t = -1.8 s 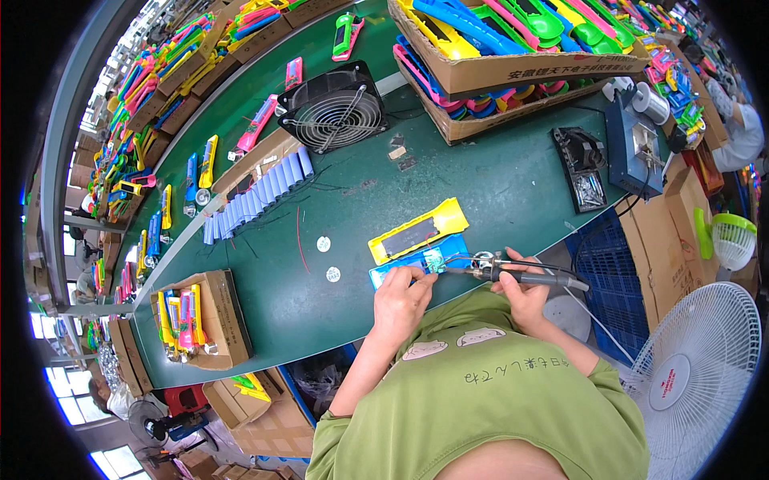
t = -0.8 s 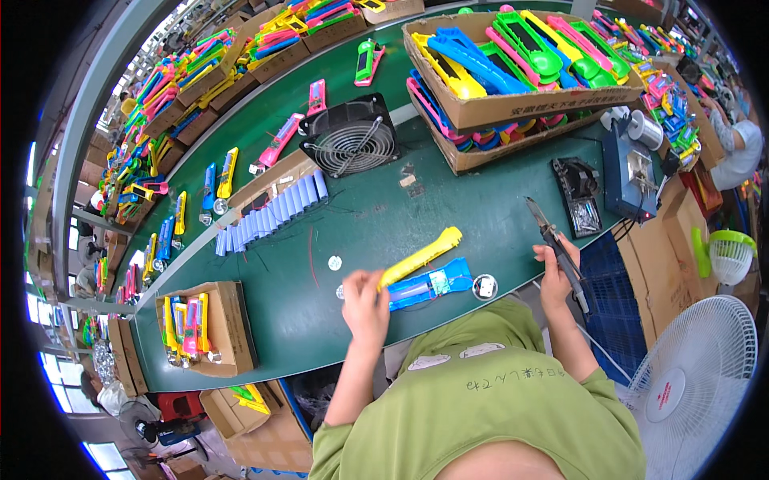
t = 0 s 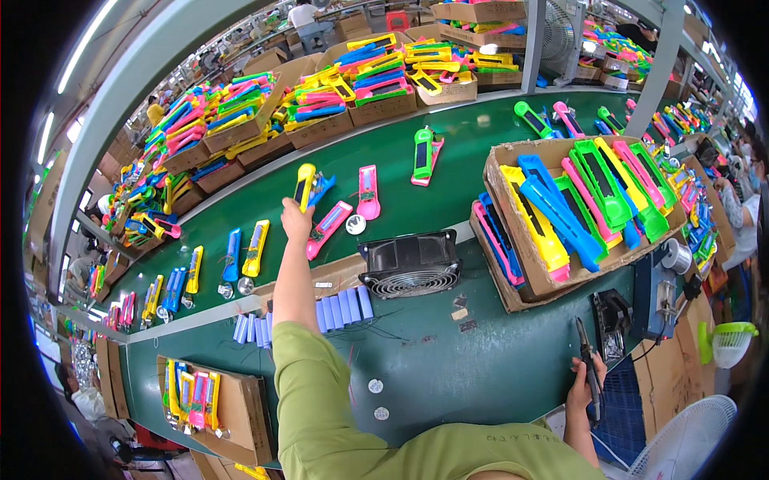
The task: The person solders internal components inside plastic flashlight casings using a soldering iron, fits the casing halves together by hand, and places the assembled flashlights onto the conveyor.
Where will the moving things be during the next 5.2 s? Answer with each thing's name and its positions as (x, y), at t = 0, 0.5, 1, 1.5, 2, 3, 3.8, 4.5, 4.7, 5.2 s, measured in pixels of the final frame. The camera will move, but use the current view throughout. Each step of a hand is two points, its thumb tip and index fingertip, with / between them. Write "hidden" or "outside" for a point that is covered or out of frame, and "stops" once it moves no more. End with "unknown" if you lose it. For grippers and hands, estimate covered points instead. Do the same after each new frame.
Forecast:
soldering iron: (589, 364) (595, 368) (621, 230) (633, 228) (540, 391) (526, 425) (515, 396) (536, 412) (539, 408) (535, 405)
yellow solar casing cover: (304, 187) (334, 197) stops
blue casing with battery and circuit: (320, 191) (344, 205) stops
pink casing with battery and circuit: (328, 229) (321, 238) (348, 376) (470, 434) (459, 432) (447, 434) stops
blue solar casing cover: (560, 221) (560, 221) (560, 221) (579, 217) (506, 375) (480, 408) (470, 404) (481, 406) stops
left hand: (312, 206)/(292, 202) (349, 213)/(346, 193) (318, 310)/(290, 309) (439, 424)/(444, 420) (467, 431)/(469, 429) (433, 411)/(435, 409) (436, 406)/(439, 405) (436, 406)/(439, 406) (437, 407)/(438, 407) (431, 441)/(437, 435)
right hand: (583, 363)/(591, 355) (589, 363)/(600, 354) (598, 245)/(615, 202) (609, 235)/(620, 191) (535, 390)/(540, 381) (507, 432)/(517, 418) (498, 401)/(498, 395) (523, 421)/(535, 406) (521, 417)/(535, 398) (516, 419)/(532, 394)

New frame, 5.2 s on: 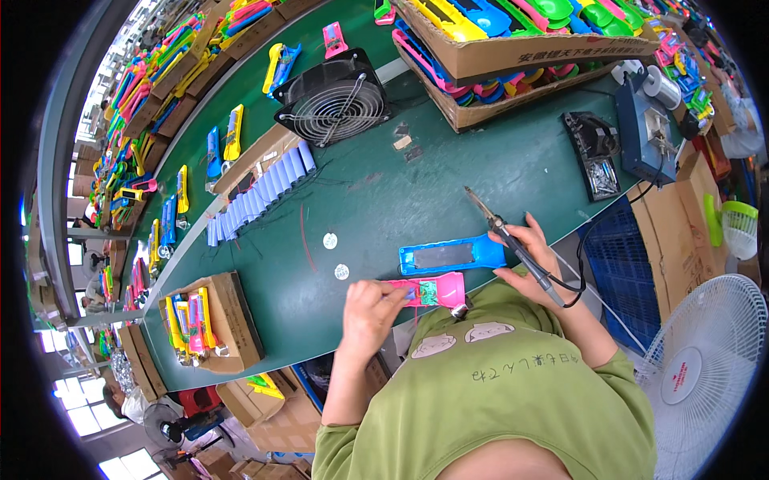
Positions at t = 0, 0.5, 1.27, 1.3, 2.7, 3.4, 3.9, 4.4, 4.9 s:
soldering iron: (517, 247) (499, 251) (509, 233) (509, 234) (484, 240) (531, 273) (524, 270) (534, 263) (532, 264)
pink casing with battery and circuit: (418, 292) (416, 290) (424, 289) (424, 289) (429, 258) stops
blue solar casing cover: (452, 254) (434, 253) (423, 255) (423, 255) (421, 229) stops
left hand: (402, 302)/(404, 291) (437, 279)/(443, 272) (427, 257)/(429, 258) (427, 257)/(429, 258) (428, 288)/(434, 278) (433, 271)/(429, 269) (432, 273)/(428, 271) (430, 272)/(427, 271) (384, 309)/(395, 296)
right hand: (499, 268)/(508, 230) (482, 266)/(489, 230) (493, 244)/(491, 234) (492, 244)/(490, 234) (472, 267)/(467, 217) (511, 272)/(518, 261) (500, 270)/(506, 261) (513, 263)/(518, 252) (509, 262)/(515, 251)

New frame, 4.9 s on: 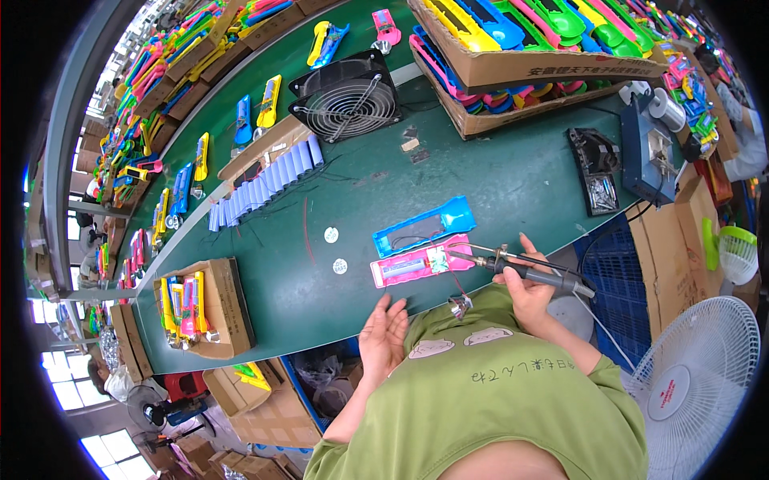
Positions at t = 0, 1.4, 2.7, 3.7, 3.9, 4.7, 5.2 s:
soldering iron: (526, 272) (522, 279) (579, 212) (583, 214) (615, 203) outside (482, 198)
pink casing with battery and circuit: (422, 260) (422, 261) (441, 259) (247, 97) (254, 98) stops
blue solar casing cover: (423, 228) (423, 228) (424, 246) (225, 95) (226, 96) (236, 100) (236, 100)
blue casing with battery and circuit: (243, 120) (243, 120) (243, 120) (243, 120) (204, 71) (426, 273) (418, 278)
green solar casing cover: hidden hidden (541, 1) (541, 1) (541, 1) outside (421, 215)
yellow solar casing cover: hidden hidden outside outside outside outside (414, 175)
left hand: (378, 307)/(390, 295) (428, 286)/(434, 275) (404, 280)/(390, 276) (263, 107)/(265, 98) (233, 109)/(230, 85) (426, 294)/(422, 260) (438, 284)/(446, 277)
right hand: (504, 269)/(511, 259) (498, 278)/(502, 270) (570, 210)/(578, 198) (578, 213)/(588, 204) (606, 196)/(618, 186) (591, 11)/outside (491, 197)/(467, 174)

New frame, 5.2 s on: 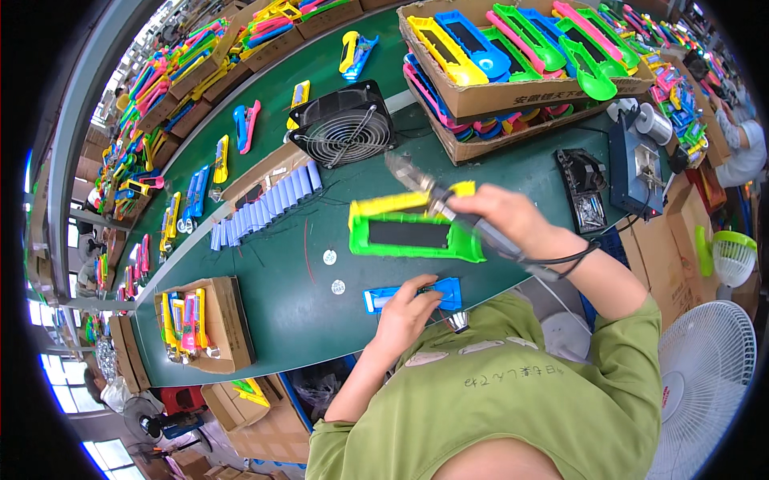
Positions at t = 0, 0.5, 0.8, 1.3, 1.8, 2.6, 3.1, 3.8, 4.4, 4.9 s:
soldering iron: (471, 221) (472, 266) (478, 281) (481, 256) (477, 258) (477, 258) (480, 262) (497, 263) (493, 268) (492, 266)
green solar casing cover: (415, 238) (432, 250) (438, 264) (428, 268) (427, 268) (428, 268) (430, 268) (431, 268) stops
yellow solar casing cover: (408, 200) (418, 216) stops
left hand: (432, 302)/(440, 296) (398, 282)/(397, 273) (390, 278)/(391, 274) (394, 273)/(394, 270) (395, 272)/(395, 271) (395, 269)/(395, 269) (395, 268)/(394, 269) (395, 268)/(395, 269) (392, 269)/(393, 268) (434, 305)/(444, 291)
right hand: (481, 219)/(457, 199) (477, 266)/(462, 252) (484, 289)/(475, 274) (465, 263)/(465, 253) (460, 267)/(458, 254) (459, 265)/(459, 255) (464, 268)/(463, 258) (476, 270)/(477, 257) (480, 283)/(490, 255) (479, 279)/(487, 251)

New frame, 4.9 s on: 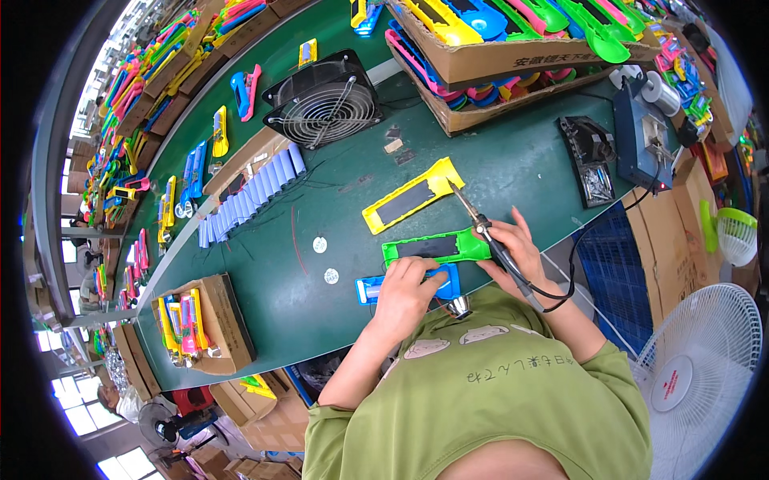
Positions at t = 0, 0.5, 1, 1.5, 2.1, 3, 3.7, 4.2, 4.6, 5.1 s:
soldering iron: (495, 246) (531, 248) (507, 230) (512, 232) (463, 266) (523, 282) (516, 273) (524, 272) stops
blue casing with battery and circuit: (408, 286) (410, 284) (410, 284) (410, 284) (411, 283) (416, 262) stops
green solar casing cover: (435, 248) (416, 252) (417, 248) (417, 248) (415, 247) (416, 232) stops
left hand: (434, 289)/(444, 274) (421, 256)/(423, 254) (423, 251)/(424, 251) (424, 250)/(422, 251) (421, 254)/(419, 252) (425, 276)/(419, 275) (420, 277)/(416, 276) (420, 277)/(415, 275) (390, 315)/(402, 306) (411, 288)/(414, 280)
right hand: (482, 259)/(489, 231) (498, 260)/(503, 241) (490, 240)/(489, 227) (494, 242)/(494, 232) (454, 298)/(458, 256) (495, 287)/(505, 273) (489, 276)/(496, 263) (503, 274)/(508, 259) (501, 277)/(506, 257) (500, 280)/(505, 266)

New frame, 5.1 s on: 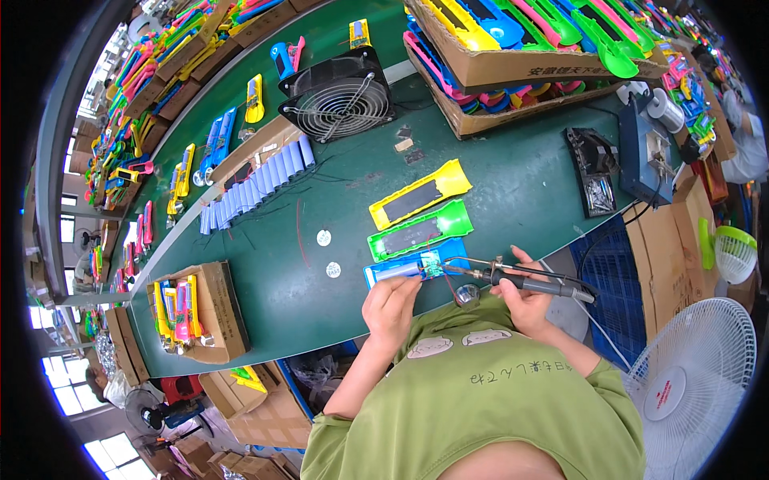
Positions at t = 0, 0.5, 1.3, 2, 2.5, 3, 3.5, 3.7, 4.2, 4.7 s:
soldering iron: (524, 282) (521, 284) (520, 282) (476, 200) (503, 205) (501, 213) (499, 214) (495, 212) (518, 213) (508, 230)
blue casing with battery and circuit: (416, 264) (417, 265) (416, 265) (417, 263) (430, 256) (261, 70) (265, 76) stops
green solar casing cover: (419, 232) (419, 232) (419, 232) (421, 228) (408, 246) (246, 76) stops
yellow solar casing cover: (419, 194) (419, 194) (419, 194) (417, 195) (450, 185) (458, 196) (457, 197) (453, 194) (456, 188) (460, 203)
blue casing with battery and circuit: (225, 136) (225, 136) (225, 136) (225, 136) (225, 136) (225, 136) (237, 125) (217, 116) (369, 270) (408, 271)
left hand: (413, 286)/(416, 278) (424, 290)/(429, 276) (423, 289)/(428, 279) (372, 241)/(371, 220) (392, 277)/(368, 270) (263, 86)/(246, 94) (260, 114)/(247, 104) (247, 122)/(234, 103) (358, 247)/(346, 243) (438, 281)/(447, 272)
right hand: (500, 283)/(506, 270) (497, 284)/(504, 274) (498, 283)/(502, 270) (475, 205)/(462, 181) (497, 209)/(493, 190) (501, 221)/(493, 202) (500, 225)/(493, 203) (497, 221)/(489, 198) (503, 206)/(498, 188) (501, 229)/(498, 207)

